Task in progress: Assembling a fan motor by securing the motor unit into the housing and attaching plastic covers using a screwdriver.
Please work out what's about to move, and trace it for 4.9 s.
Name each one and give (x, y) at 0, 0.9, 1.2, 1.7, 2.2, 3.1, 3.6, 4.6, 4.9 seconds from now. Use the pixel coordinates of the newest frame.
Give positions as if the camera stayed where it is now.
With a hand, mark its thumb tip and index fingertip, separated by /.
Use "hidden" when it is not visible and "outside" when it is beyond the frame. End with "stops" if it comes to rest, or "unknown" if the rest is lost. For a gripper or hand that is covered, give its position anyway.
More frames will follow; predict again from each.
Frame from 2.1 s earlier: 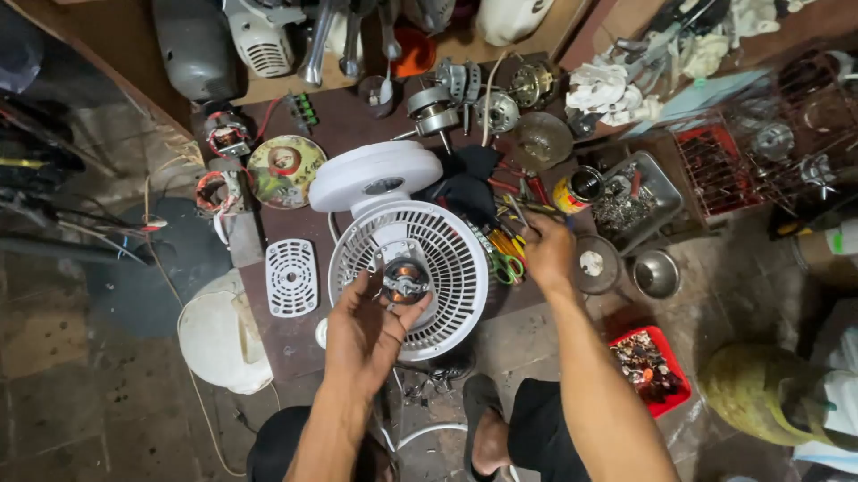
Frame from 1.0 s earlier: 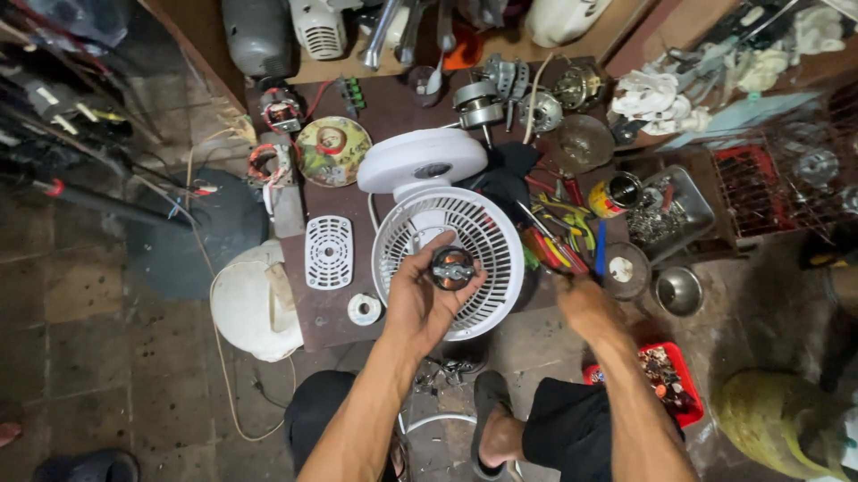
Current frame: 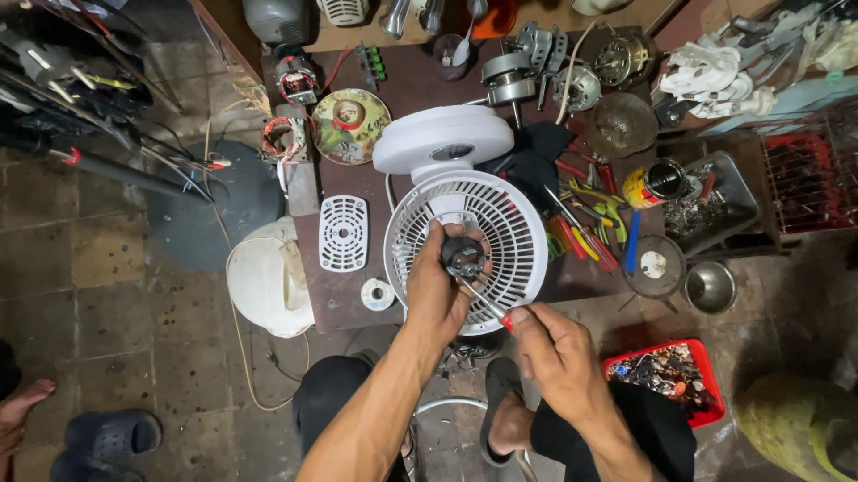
small red-handled screwdriver: (504, 319) (503, 320) (502, 321) (503, 321) (498, 320) (497, 320) (486, 313) (530, 309) (530, 310)
left hand: (433, 223)/(459, 232) (421, 223)/(456, 236) (423, 226)/(456, 235) (424, 226)/(463, 236) (438, 223)/(464, 235) (454, 232)/(464, 223) (456, 233)/(466, 226) (446, 230)/(464, 226) (449, 234)/(468, 227)
right hand: (518, 314)/(519, 353) (519, 310)/(527, 347) (519, 315)/(524, 354) (516, 316)/(521, 354) (510, 325)/(507, 341) (485, 321)/(489, 327) (487, 319)/(498, 349) (518, 308)/(522, 295) (519, 307)/(523, 295)

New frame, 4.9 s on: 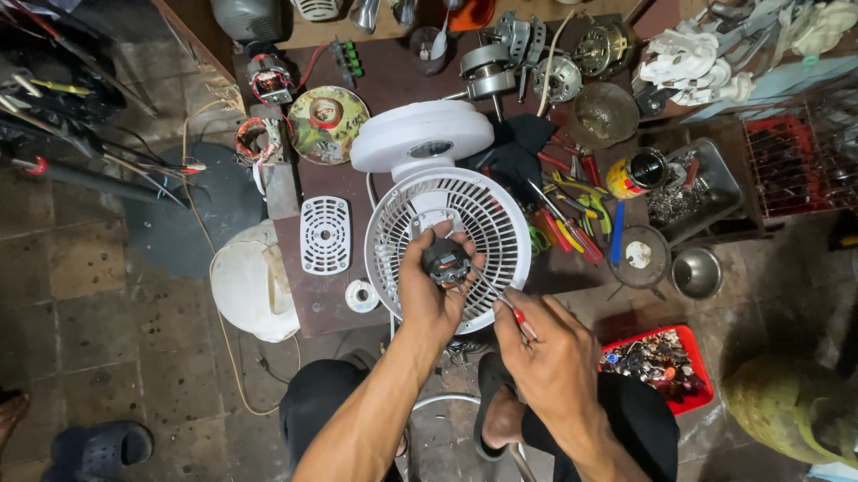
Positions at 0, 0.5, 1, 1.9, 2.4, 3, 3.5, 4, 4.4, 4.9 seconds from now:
small black fan motor with copper coils: (446, 262) (447, 262) (454, 262) (452, 261) (455, 261) (457, 261) (457, 259) (447, 255) (457, 250) (469, 253)
small red-handled screwdriver: (512, 309) (510, 311) (494, 298) (492, 298) (504, 313) (484, 298) (484, 296) (563, 304) (549, 227) hidden
left hand: (430, 234)/(449, 226) (433, 233)/(448, 230) (440, 233)/(455, 234) (438, 231)/(456, 233) (441, 232)/(458, 234) (443, 236)/(463, 239) (444, 234)/(462, 236) (425, 223)/(454, 218) (423, 234)/(451, 215) (444, 237)/(443, 215)
right hand: (501, 307)/(505, 295) (501, 307)/(505, 295) (494, 306)/(504, 297) (492, 306)/(501, 300) (486, 312)/(496, 308) (485, 305)/(482, 323) (483, 301)/(478, 318) (560, 269)/(547, 275) (545, 245)/(550, 223) (457, 285)/(471, 207)

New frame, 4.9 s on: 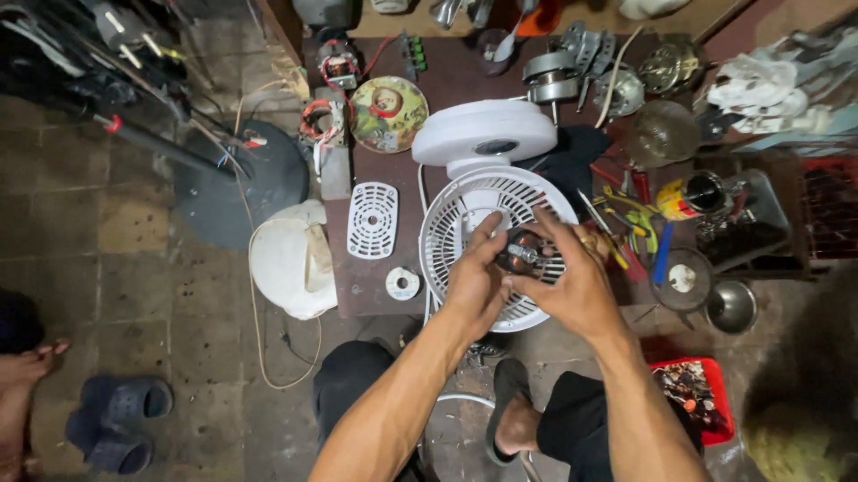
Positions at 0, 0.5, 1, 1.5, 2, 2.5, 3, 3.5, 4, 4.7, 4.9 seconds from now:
small black fan motor with copper coils: (521, 253) (531, 239) (524, 241) (522, 242) (515, 244) (511, 246) (510, 244) (508, 244) (503, 247) (514, 240) (521, 240)
white perforated plastic motor cover: (373, 220) (376, 219) (374, 212) (356, 210) (374, 208) (370, 204) (377, 202) (371, 195) (357, 191) (452, 220) (471, 226)
left hand: (498, 235)/(496, 214) (380, 214)/(387, 191) (391, 246)/(347, 208) (374, 254)/(328, 201) (371, 207)/(369, 199) (353, 203)/(371, 213) (350, 207)/(379, 215) (347, 204)/(363, 206) (349, 219)/(356, 191) (496, 269)/(455, 185) (521, 265)/(444, 184)
right hand: (507, 283)/(534, 208) (513, 261)/(539, 217) (508, 259)/(535, 219) (505, 260)/(531, 219) (498, 262)/(525, 221) (494, 265)/(521, 222) (491, 265)/(519, 224) (491, 267)/(514, 223) (491, 266)/(511, 224) (499, 262)/(524, 214) (505, 268)/(528, 215)

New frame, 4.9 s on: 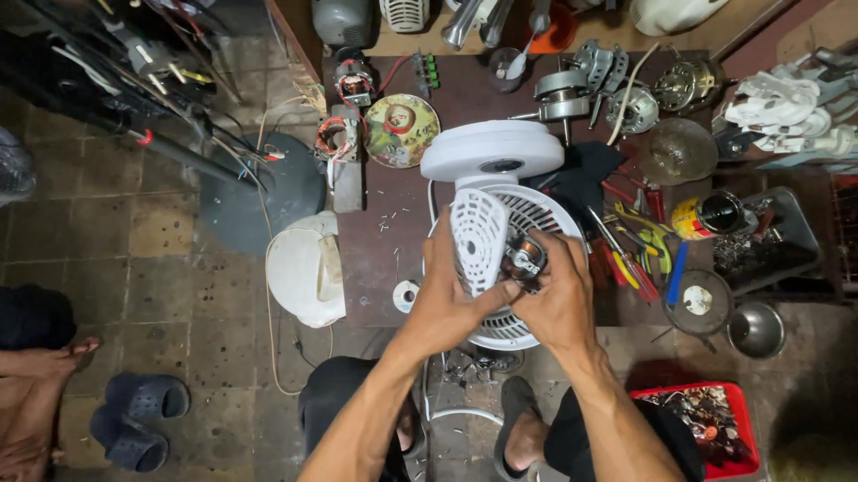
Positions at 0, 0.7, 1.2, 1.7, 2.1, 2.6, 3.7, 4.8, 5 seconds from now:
small black fan motor with copper coils: (526, 258) (552, 253) (557, 251) (558, 249) hidden hidden hidden hidden hidden
white perforated plastic motor cover: (477, 242) (492, 250) (498, 259) (498, 246) (517, 266) (523, 271) (511, 272) (511, 263) (512, 263)
left hand: (519, 286)/(447, 203) (472, 264)/(464, 244) (476, 273)/(472, 254) (469, 260)/(472, 240) (485, 273)/(494, 252) (495, 275)/(502, 252) (479, 264)/(490, 242) (494, 258)/(488, 258) (497, 259)/(489, 253)
right hand: (509, 286)/(532, 234) (536, 272)/(562, 230) (543, 274)/(573, 228) (538, 267)/(560, 227) (520, 278)/(538, 239) (512, 286)/(532, 258) (509, 281)/(531, 261) (532, 289)/(518, 261) (529, 288)/(513, 265)

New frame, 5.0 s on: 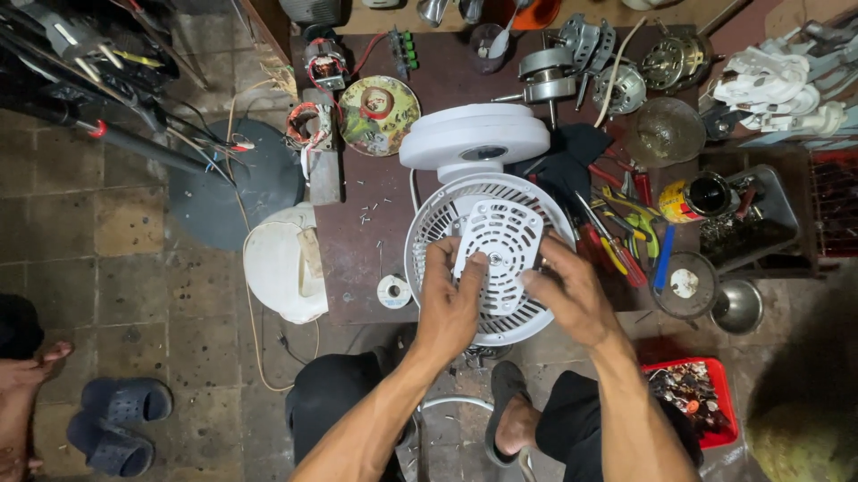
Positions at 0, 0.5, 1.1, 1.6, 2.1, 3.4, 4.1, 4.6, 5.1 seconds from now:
white perforated plastic motor cover: (497, 257) (506, 263) (502, 264) (505, 262) (506, 263) (512, 261) (517, 262) stops
long screwdriver with dark red handle: (611, 240) (611, 240) (611, 240) (611, 240) (616, 244) (547, 321) (556, 323) (554, 318) (556, 305)
left hand: (482, 254)/(473, 247) (497, 269)/(485, 230) (496, 268)/(497, 241) (501, 270)/(498, 236) (504, 273)/(497, 237) (502, 275)/(503, 236) (508, 285)/(502, 237) (515, 282)/(500, 240) (518, 280)/(502, 239)
right hand: (516, 284)/(499, 259) (514, 260)/(513, 249) (634, 254)/(634, 247) (622, 271)/(621, 241) (613, 250)/(614, 247) (580, 338)/(569, 307) (588, 344)/(583, 324) (589, 332)/(590, 311) (595, 337)/(611, 317)

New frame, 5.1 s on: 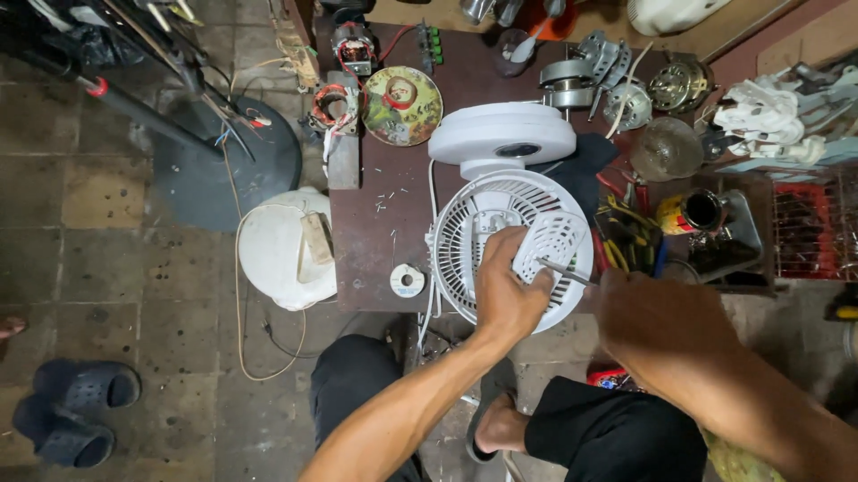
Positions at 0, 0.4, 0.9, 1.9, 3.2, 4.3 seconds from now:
long screwdriver with dark red handle: (606, 288) (630, 307) (625, 294) (616, 306) (619, 300) (499, 230)
right hand: (615, 327)/(630, 309) (571, 296)/(582, 287) (564, 279)/(573, 282) (553, 279)/(566, 285) (558, 275)/(559, 280) (485, 229)/(459, 228)

